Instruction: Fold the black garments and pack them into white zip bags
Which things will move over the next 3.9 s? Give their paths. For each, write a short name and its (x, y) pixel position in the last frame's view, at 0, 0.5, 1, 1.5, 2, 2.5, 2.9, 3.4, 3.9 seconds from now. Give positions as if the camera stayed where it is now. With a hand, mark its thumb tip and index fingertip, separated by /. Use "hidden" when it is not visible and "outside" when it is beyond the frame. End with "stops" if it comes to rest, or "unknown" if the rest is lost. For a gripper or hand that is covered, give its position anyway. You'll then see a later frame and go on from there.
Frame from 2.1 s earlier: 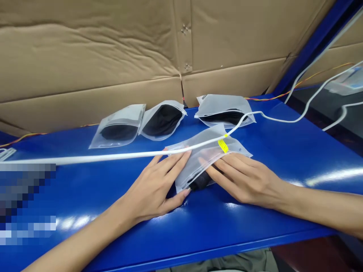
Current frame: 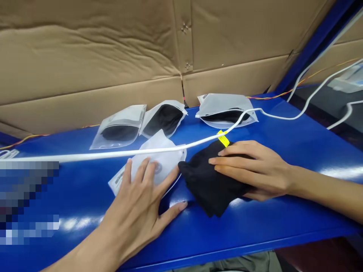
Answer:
white zip bag: (149, 168) (135, 182) (84, 191) (91, 189) stops
black shorts with orange lettering: (214, 178) (210, 172) (211, 162) (212, 161) (217, 161) (211, 159) (212, 162) (210, 162) (210, 159)
left hand: (182, 197)/(178, 164) (174, 180)/(176, 152) (142, 159)/(138, 151) (156, 170)/(154, 156) (175, 174)/(170, 157) (183, 183)/(177, 186) (181, 181)/(185, 174) (181, 184)/(184, 175) (191, 200)/(202, 179)
right hand: (235, 189)/(216, 171) (229, 177)/(211, 166) (228, 172)/(215, 155) (222, 169)/(214, 152) (230, 149)/(226, 145) (226, 142)/(224, 140) (224, 145)/(220, 136) (225, 149)/(222, 124) (221, 196)/(206, 175)

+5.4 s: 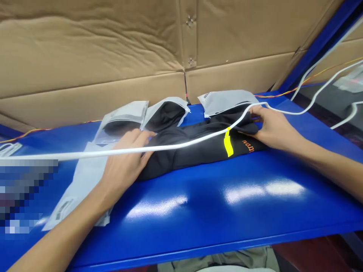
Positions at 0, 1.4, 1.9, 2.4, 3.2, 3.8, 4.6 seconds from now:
black shorts with orange lettering: (196, 150) (195, 157) (214, 197) (208, 189) (209, 187) stops
left hand: (152, 144)/(154, 138) (155, 168)/(152, 166) (160, 248)/(165, 230) (185, 200)/(197, 162) (151, 144)/(145, 140) (143, 133)/(135, 126) (136, 131)/(112, 96)
right hand: (238, 129)/(238, 119) (248, 136)/(252, 140) (293, 185)/(261, 203) (226, 181)/(207, 151) (223, 165)/(211, 142) stops

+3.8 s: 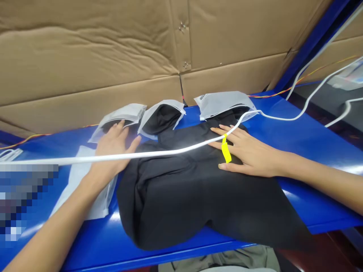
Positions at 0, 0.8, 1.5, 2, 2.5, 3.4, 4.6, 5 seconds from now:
white zip bag with logo: (118, 121) (119, 122) (115, 127) (115, 127) (161, 149) (190, 162) (201, 160) (208, 170)
black shorts with white lettering: (116, 125) (121, 126) (123, 123) (127, 127) (170, 160) (194, 181) (209, 177) (220, 176)
left hand: (140, 137)/(132, 130) (133, 134)/(108, 101) (126, 131)/(117, 117) (113, 133)/(119, 121) (132, 180)/(140, 144) (169, 174)/(184, 148) (181, 193)/(201, 162) (180, 177)/(196, 163)
right hand: (219, 166)/(207, 145) (219, 166)/(208, 144) (219, 166)/(207, 144) (219, 166)/(207, 145) (218, 166)/(207, 144) (226, 144)/(215, 138) (220, 164)/(206, 162) (227, 184)/(217, 185)

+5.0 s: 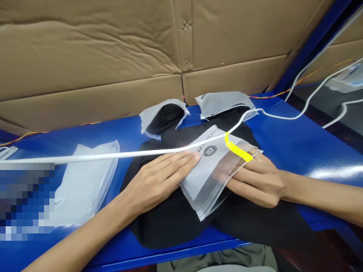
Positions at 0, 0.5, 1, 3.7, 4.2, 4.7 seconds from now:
white zip bag with logo: (211, 168) (203, 171) (168, 153) (109, 153) (108, 162) (108, 162)
black shorts with white lettering: (222, 174) (226, 187) (233, 197) (210, 174) (209, 169) (210, 159)
left hand: (182, 175)/(199, 161) (173, 171)/(191, 162) (141, 153)/(163, 140) (134, 151)/(125, 142) (189, 185)/(188, 142) (203, 178)/(184, 135)
right hand: (231, 182)/(219, 183) (226, 191)/(227, 192) (252, 190)/(234, 202) (231, 181)/(212, 167) (221, 187)/(208, 153) (221, 162)/(215, 142)

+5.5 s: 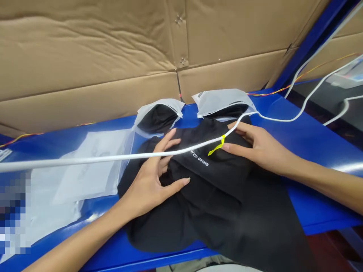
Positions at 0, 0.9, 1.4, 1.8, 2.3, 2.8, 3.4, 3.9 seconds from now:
black shorts with white lettering: (209, 166) (206, 174) (206, 174) (206, 174) (204, 159) (206, 163) (206, 169) (205, 157)
left hand: (189, 177)/(176, 131) (181, 160)/(182, 141) (191, 182)/(185, 139) (193, 186)/(185, 138) (188, 176)/(181, 136) (189, 175)/(180, 143) (191, 176)/(187, 147) (185, 169)/(184, 145)
right hand: (218, 150)/(219, 138) (218, 219)/(200, 170) (215, 221)/(201, 176) (214, 217)/(204, 176) (228, 157)/(226, 150) (225, 176)/(223, 168) (220, 210)/(198, 172) (225, 145)/(221, 134)

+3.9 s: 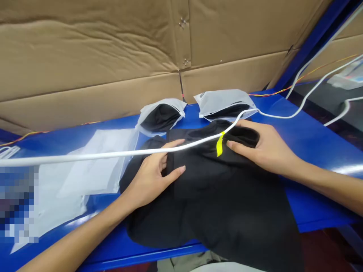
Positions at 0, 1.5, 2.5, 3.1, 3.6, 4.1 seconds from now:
black shorts with white lettering: (207, 155) (196, 147) (197, 148) (202, 150) (208, 190) (208, 191)
left hand: (187, 166)/(186, 143) (152, 136)/(155, 131) (157, 138)/(152, 137) (154, 185)/(148, 175) (160, 235)/(157, 223) (180, 193)/(201, 169)
right hand: (226, 143)/(223, 133) (241, 119)/(239, 113) (240, 123)/(236, 114) (251, 152)/(250, 144) (306, 214)/(259, 210) (227, 175)/(242, 181)

